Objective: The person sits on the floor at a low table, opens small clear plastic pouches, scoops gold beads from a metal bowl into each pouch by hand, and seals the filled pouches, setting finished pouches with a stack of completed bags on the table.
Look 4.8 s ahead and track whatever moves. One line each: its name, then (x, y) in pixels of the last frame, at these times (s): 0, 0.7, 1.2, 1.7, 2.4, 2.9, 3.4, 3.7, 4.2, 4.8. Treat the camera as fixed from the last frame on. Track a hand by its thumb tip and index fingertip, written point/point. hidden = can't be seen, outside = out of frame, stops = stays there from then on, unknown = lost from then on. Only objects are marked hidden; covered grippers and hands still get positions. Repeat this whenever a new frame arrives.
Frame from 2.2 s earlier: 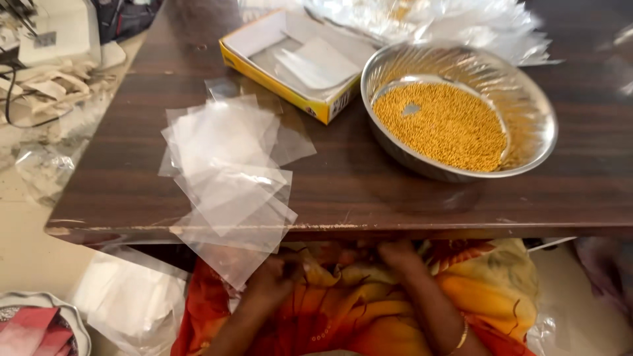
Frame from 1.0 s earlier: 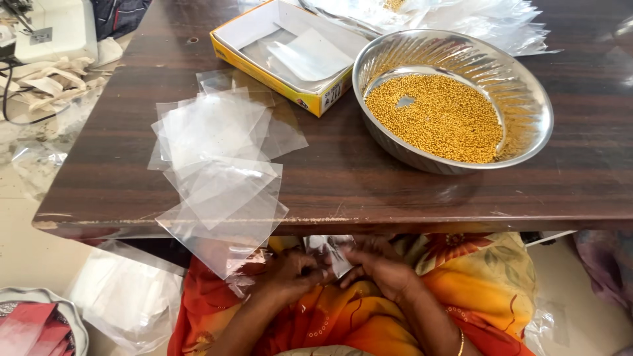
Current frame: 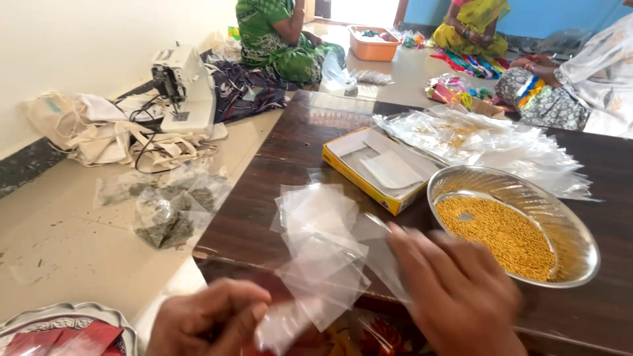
yellow cardboard box tray: (382, 169) (382, 169) (382, 169) (382, 169) (383, 170) (345, 177) (340, 215) stops
stack of empty clear pouches: (318, 249) (314, 239) (312, 243) (317, 238) (319, 228) (314, 237) (293, 259) stops
small clear plastic pouch: (381, 255) (325, 251) hidden hidden hidden hidden hidden hidden hidden hidden
small clear plastic pouch: hidden hidden hidden hidden hidden hidden (382, 163) (382, 163) (382, 163) (384, 132)
right hand: (411, 266)/(402, 228) (367, 253)/(353, 232) (364, 220)/(380, 201) (333, 232)/(327, 195) (386, 216)/(393, 211) (375, 220)/(383, 219) (412, 256)/(414, 252) (412, 264)/(413, 258) (410, 267)/(410, 259) (394, 270)/(401, 266)

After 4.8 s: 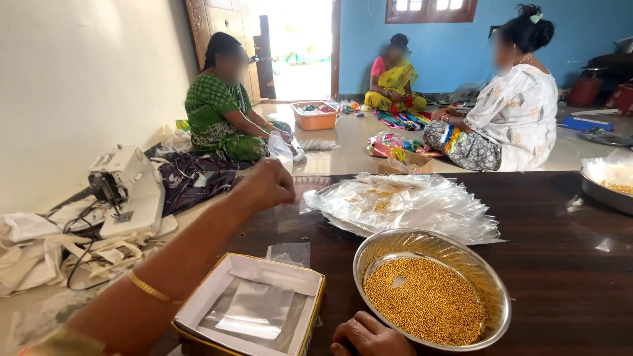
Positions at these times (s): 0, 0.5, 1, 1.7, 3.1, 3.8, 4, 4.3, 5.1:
small clear plastic pouch: (300, 206) (314, 249) (339, 319) (369, 325) outside outside outside outside (352, 295)
left hand: (295, 200)/(290, 199) (316, 221)/(274, 242) (369, 299)/(322, 330) (367, 327)/(362, 338) outside outside outside outside (337, 255)/(353, 246)
right hand: (335, 345)/(341, 338) (336, 340)/(341, 331) outside/(364, 324) (385, 344)/(397, 336) outside outside outside outside (446, 310)/(429, 288)

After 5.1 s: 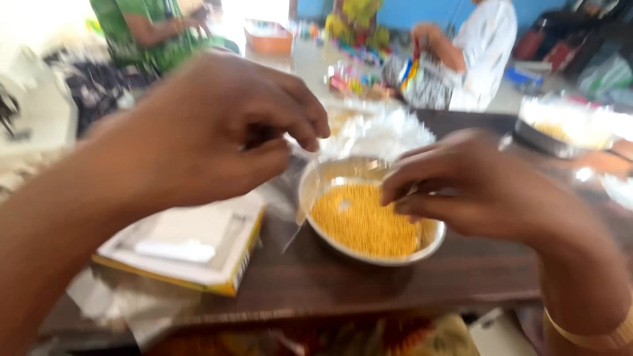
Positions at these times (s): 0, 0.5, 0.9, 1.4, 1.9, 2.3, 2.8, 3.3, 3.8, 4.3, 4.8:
small clear plastic pouch: (297, 193) (331, 134) (326, 126) (336, 145) (353, 157) (355, 166) (352, 170) (354, 168) (350, 156) (317, 116) (271, 91)
left hand: (284, 153)/(305, 145) (329, 115)/(320, 106) (325, 110)/(326, 112) (329, 125)/(334, 127) (342, 146)/(340, 147) (344, 156)/(345, 156) (357, 180)/(337, 166) (369, 166)/(338, 170) (355, 143)/(350, 144) (321, 98)/(321, 96) (279, 65)/(278, 63)
right hand: (398, 217)/(383, 196) (356, 211)/(341, 203) (363, 169)/(352, 170) (370, 153)/(348, 143) (379, 135)/(361, 125) (389, 124)/(366, 114) (389, 133)/(372, 116) (377, 136)/(378, 120) (371, 170)/(352, 162) (378, 124)/(372, 127) (400, 106)/(396, 109)

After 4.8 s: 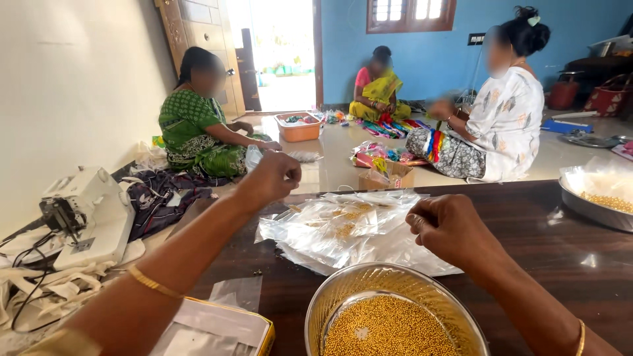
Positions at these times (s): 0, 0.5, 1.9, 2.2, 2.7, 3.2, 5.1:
small clear plastic pouch: (287, 208) (280, 220) (254, 221) (257, 233) (275, 231) (281, 229) hidden
left hand: (294, 184)/(293, 182) (283, 215)/(289, 212) (240, 217)/(254, 221) (248, 242)/(263, 233) (275, 226)/(281, 225) (280, 227)/(284, 220) outside
right hand: (412, 219)/(409, 221) (409, 224)/(412, 226) (408, 228)/(410, 228) (408, 233)/(409, 234) stops

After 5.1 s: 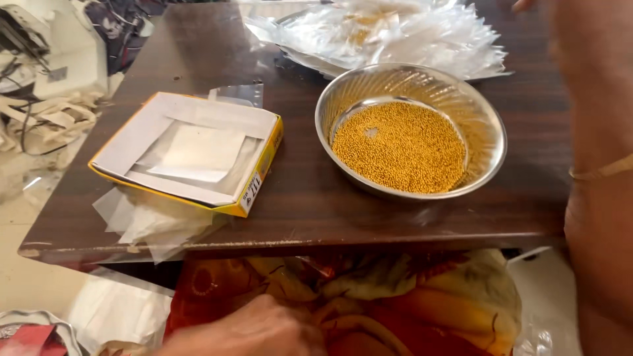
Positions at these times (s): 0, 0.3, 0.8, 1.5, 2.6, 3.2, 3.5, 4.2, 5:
small clear plastic pouch: (318, 267) (318, 267) (333, 276) (333, 294) (338, 284) (343, 293) (337, 301) (352, 270) (373, 265)
small clear plastic pouch: hidden hidden hidden (238, 312) (238, 312) (238, 312) (238, 312) (238, 312) (256, 316)
left hand: (300, 355)/(303, 352) (306, 278)/(321, 262) (307, 273)/(315, 260) (336, 273)/(334, 278) (338, 284)/(325, 288) (353, 310)/(339, 303) (338, 304)/(333, 305) (338, 268)/(327, 262) (338, 236)/(338, 230)

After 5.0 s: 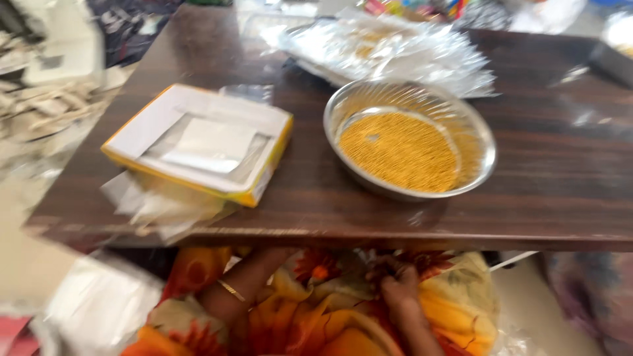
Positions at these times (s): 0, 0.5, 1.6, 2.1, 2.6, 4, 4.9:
small clear plastic pouch: (368, 265) (350, 269) (336, 300) (348, 276) (363, 247) (377, 75) (412, 108)
small clear plastic pouch: (255, 306) (267, 309) hidden hidden hidden hidden hidden
left hand: (335, 235)/(334, 229) (268, 332)/(281, 296) (337, 334)/(312, 286) unknown
right hand: (377, 273)/(369, 265) (362, 279)/(354, 263) (351, 282)/(363, 292) unknown

